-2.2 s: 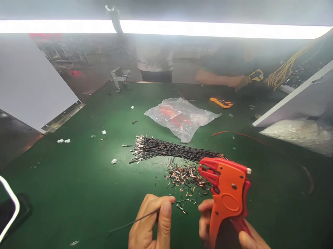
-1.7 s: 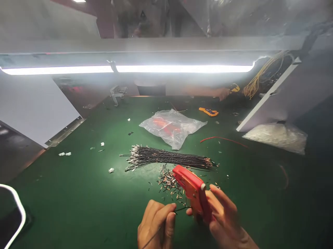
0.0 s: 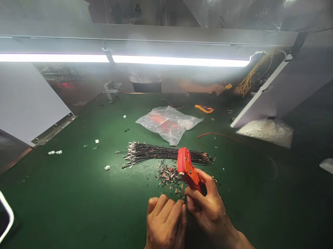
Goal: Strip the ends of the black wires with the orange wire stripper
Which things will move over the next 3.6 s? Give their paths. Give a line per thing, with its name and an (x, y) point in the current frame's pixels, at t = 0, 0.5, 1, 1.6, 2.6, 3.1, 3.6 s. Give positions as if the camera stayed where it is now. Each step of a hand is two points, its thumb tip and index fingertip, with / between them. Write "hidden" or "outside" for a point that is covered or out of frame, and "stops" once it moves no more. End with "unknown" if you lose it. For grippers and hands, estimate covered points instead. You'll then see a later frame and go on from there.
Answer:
orange and red wire stripper: (191, 173) (190, 170) (190, 169) (199, 162) (205, 186) (195, 203) (188, 208)
single black wire: (180, 225) hidden hidden hidden (135, 222) (156, 224) hidden
left hand: (177, 205)/(183, 208) (175, 205)/(182, 214) (175, 204)/(182, 213) (170, 200)/(179, 200) (148, 193)/(153, 191) (165, 207)/(168, 204) (161, 211)/(169, 212)
right hand: (191, 194)/(183, 192) (191, 191)/(183, 188) (191, 190)/(183, 188) (197, 182)/(191, 180) (228, 216)/(216, 185) outside outside/(176, 240)

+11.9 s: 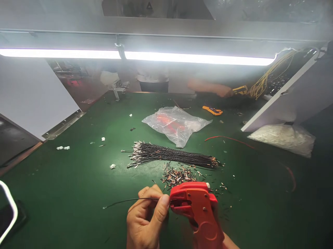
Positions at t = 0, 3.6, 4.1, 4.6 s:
orange and red wire stripper: (202, 217) hidden hidden (197, 201)
single black wire: (136, 199) (139, 189) (131, 200) (142, 214)
left hand: (169, 196)/(168, 211) (165, 190)/(160, 222) (160, 189)/(166, 201) (170, 197)/(173, 195)

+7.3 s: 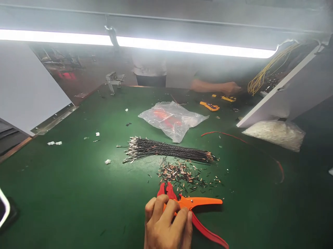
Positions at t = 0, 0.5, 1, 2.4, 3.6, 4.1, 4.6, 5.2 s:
orange and red wire stripper: (188, 206) (188, 206) (188, 206) (194, 202) (192, 208) (192, 207) (202, 197) (212, 189)
single black wire: (168, 228) (172, 234) (154, 226) hidden hidden hidden hidden hidden
left hand: (182, 209)/(188, 216) (182, 209)/(187, 214) (166, 197)/(174, 205) (165, 210)/(173, 218) (172, 213)/(180, 224) (170, 211)/(178, 225) (169, 205)/(176, 215) (189, 216)/(190, 225)

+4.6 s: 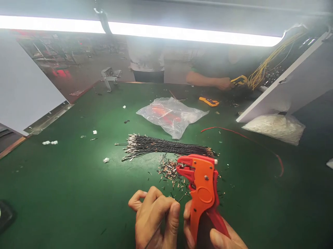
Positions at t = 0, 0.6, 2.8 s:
orange and red wire stripper: (204, 194) (214, 184) (195, 210)
left hand: (170, 202)/(178, 213) (191, 212)/(192, 222) (155, 181)/(152, 195)
right hand: (215, 236)/(186, 222) (202, 214)/(193, 201) (183, 219)/(173, 218)

